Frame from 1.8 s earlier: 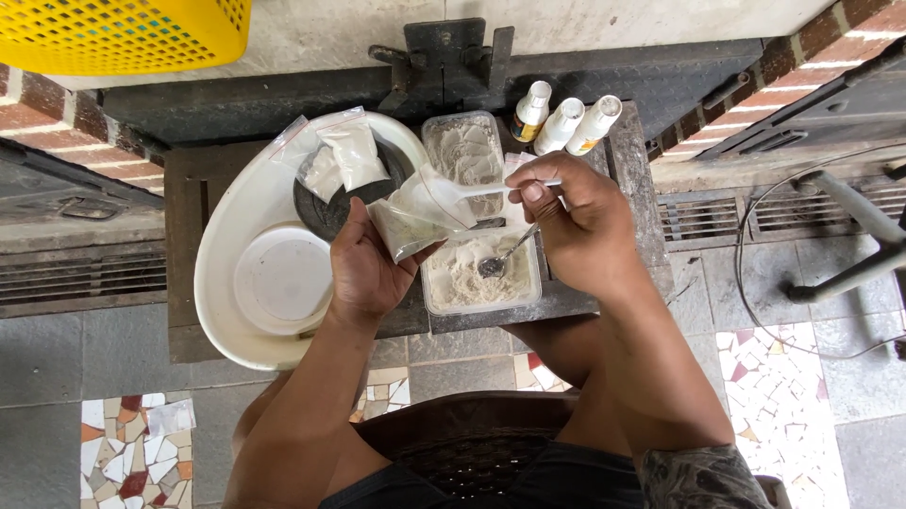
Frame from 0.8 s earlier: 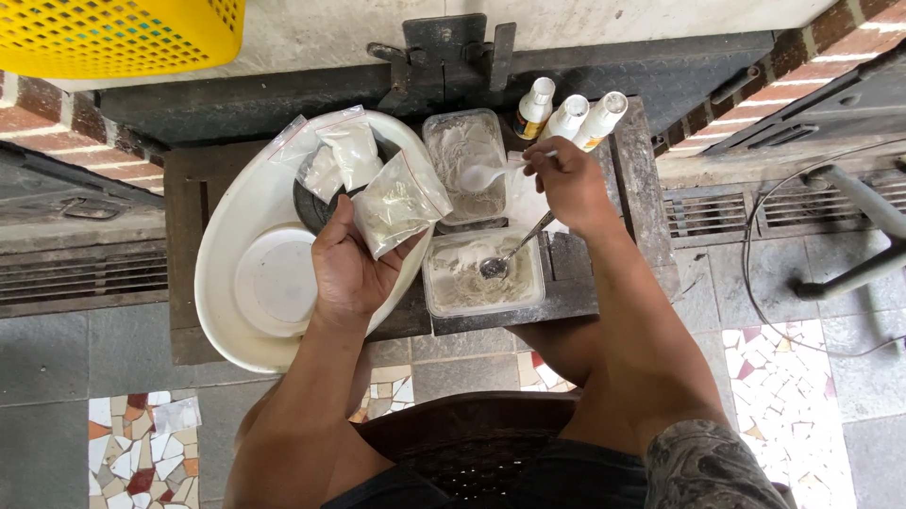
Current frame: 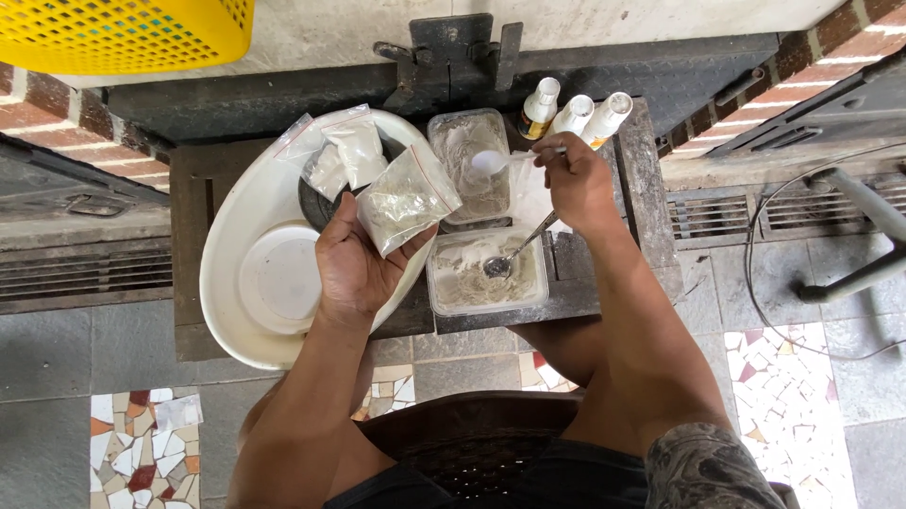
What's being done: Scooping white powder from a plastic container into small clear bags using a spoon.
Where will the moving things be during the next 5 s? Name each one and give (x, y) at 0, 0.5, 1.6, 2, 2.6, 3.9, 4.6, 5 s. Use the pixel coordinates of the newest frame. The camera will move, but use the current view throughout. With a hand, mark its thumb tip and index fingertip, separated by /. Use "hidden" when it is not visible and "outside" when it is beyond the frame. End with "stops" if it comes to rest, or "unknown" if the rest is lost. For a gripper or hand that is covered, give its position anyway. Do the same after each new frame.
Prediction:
white plastic spoon: (514, 156) (511, 161) (551, 155) (545, 172) (531, 179) (517, 178) (489, 137) (479, 146)
small clear zip bag with powder: (406, 201) (408, 200) (413, 208) (413, 214) (420, 216) (425, 216) (397, 200) (392, 197)
left hand: (341, 192)/(389, 178) (342, 193)/(389, 181) (349, 193)/(399, 188) (353, 193)/(404, 192) (355, 191)/(411, 189) (355, 197)/(412, 195) (327, 187)/(381, 180) (319, 187)/(374, 177)
right hand: (551, 155)/(535, 155) (547, 158)/(529, 158) (629, 134)/(608, 144) (624, 148)/(609, 159) (592, 154)/(573, 168) (584, 169)/(562, 175) (521, 150)/(509, 140) (511, 158)/(498, 149)

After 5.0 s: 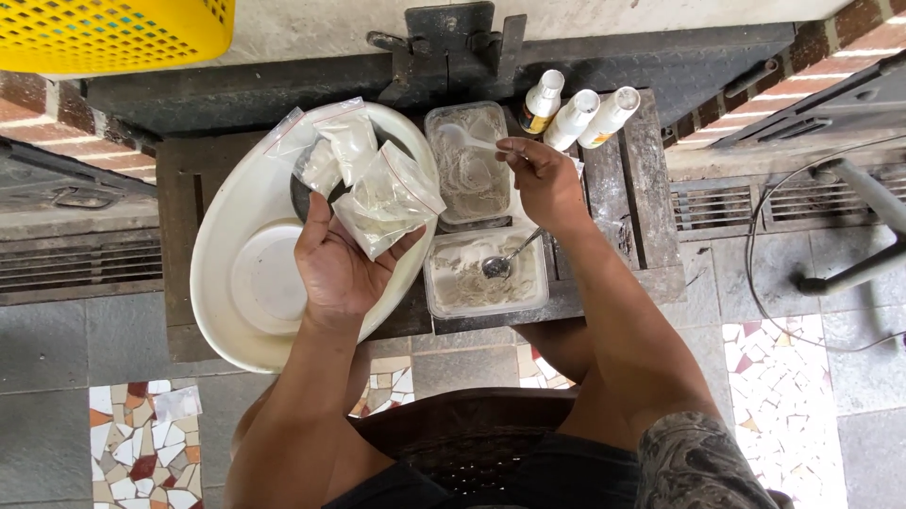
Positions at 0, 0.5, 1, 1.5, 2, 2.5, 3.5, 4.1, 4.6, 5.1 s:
white plastic spoon: (478, 143) (494, 138) (496, 147) (532, 137) (541, 167) (531, 176) (503, 195) (495, 162) (485, 172) (489, 179)
small clear zip bag with powder: (388, 201) (386, 200) (389, 201) (396, 205) (403, 212) (412, 213) (408, 216) (391, 207) stops
left hand: (311, 191)/(368, 180) (310, 193)/(366, 177) (312, 191)/(369, 180) (317, 192)/(379, 185) (324, 192)/(388, 191) (330, 191)/(396, 193) (331, 195)/(396, 194) (310, 196)/(375, 187) (310, 197)/(376, 191) (314, 197)/(379, 193)
right hand: (512, 155)/(499, 146) (540, 142)/(523, 134) (536, 149)/(521, 143) (589, 124)/(566, 126) (633, 139)/(602, 153) (607, 151)/(581, 163) (579, 195)/(549, 204) (546, 154)/(527, 154) (532, 162)/(514, 163) (532, 167)/(514, 167)

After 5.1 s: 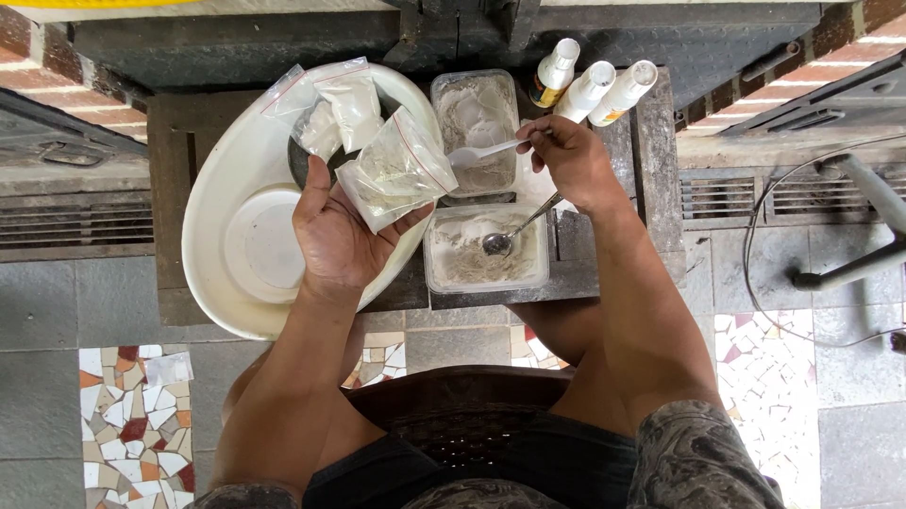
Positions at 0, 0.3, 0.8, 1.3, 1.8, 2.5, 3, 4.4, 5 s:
white plastic spoon: (494, 148) (493, 154) (495, 162) (494, 148) (497, 160) (552, 116) (535, 132) (496, 156) (507, 156)
small clear zip bag with powder: (396, 170) (397, 170) (399, 169) (398, 172) (400, 170) (409, 172) stops
left hand: (313, 153)/(380, 154) (312, 154)/(382, 154) (313, 154)/(383, 154) (311, 159)/(391, 140) (313, 159)/(394, 144) (328, 151)/(392, 150) (332, 151)/(400, 150) (334, 154)/(403, 151) (328, 155)/(394, 149)
right hand: (539, 138)/(521, 138) (538, 139)/(520, 141) (537, 143)/(519, 146) (539, 134)/(524, 139) (536, 139)/(522, 148) (625, 94)/(601, 102) (611, 105)/(586, 119) (554, 151)/(526, 156) (579, 149)/(549, 154)

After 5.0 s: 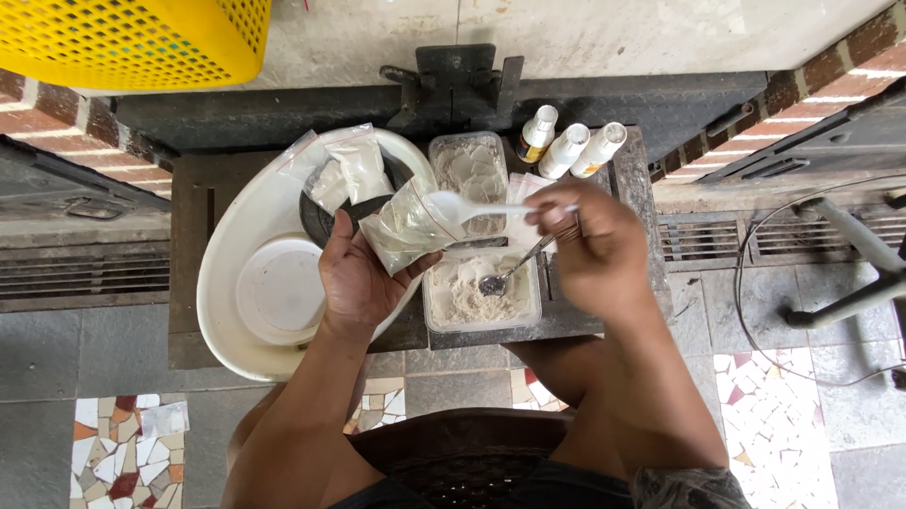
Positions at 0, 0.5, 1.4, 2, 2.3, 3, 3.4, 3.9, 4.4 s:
white plastic spoon: (495, 209) (525, 180) (520, 195) (541, 175) (536, 188) (514, 203) (492, 212) (507, 202) (527, 181)
right hand: (557, 202)/(531, 207) (560, 177)/(542, 177) (549, 185)/(535, 187) (603, 162)/(581, 166) (609, 167)/(585, 176) (567, 188)/(544, 197) (542, 207)/(519, 213) (569, 198)/(544, 201) (584, 188)/(558, 188)

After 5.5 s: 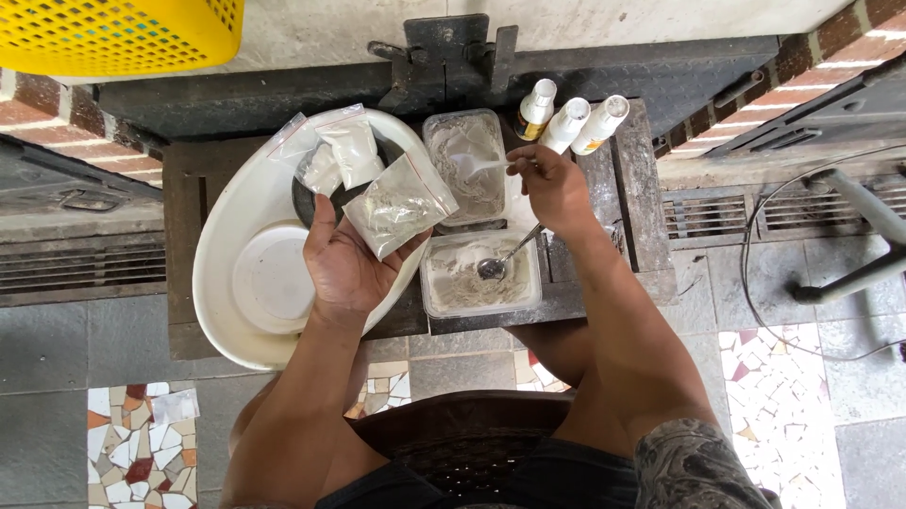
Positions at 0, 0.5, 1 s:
white plastic spoon: (493, 164) (527, 148) (528, 170)
right hand: (527, 161)/(512, 159) (584, 133)/(563, 138) (593, 151)/(582, 159)

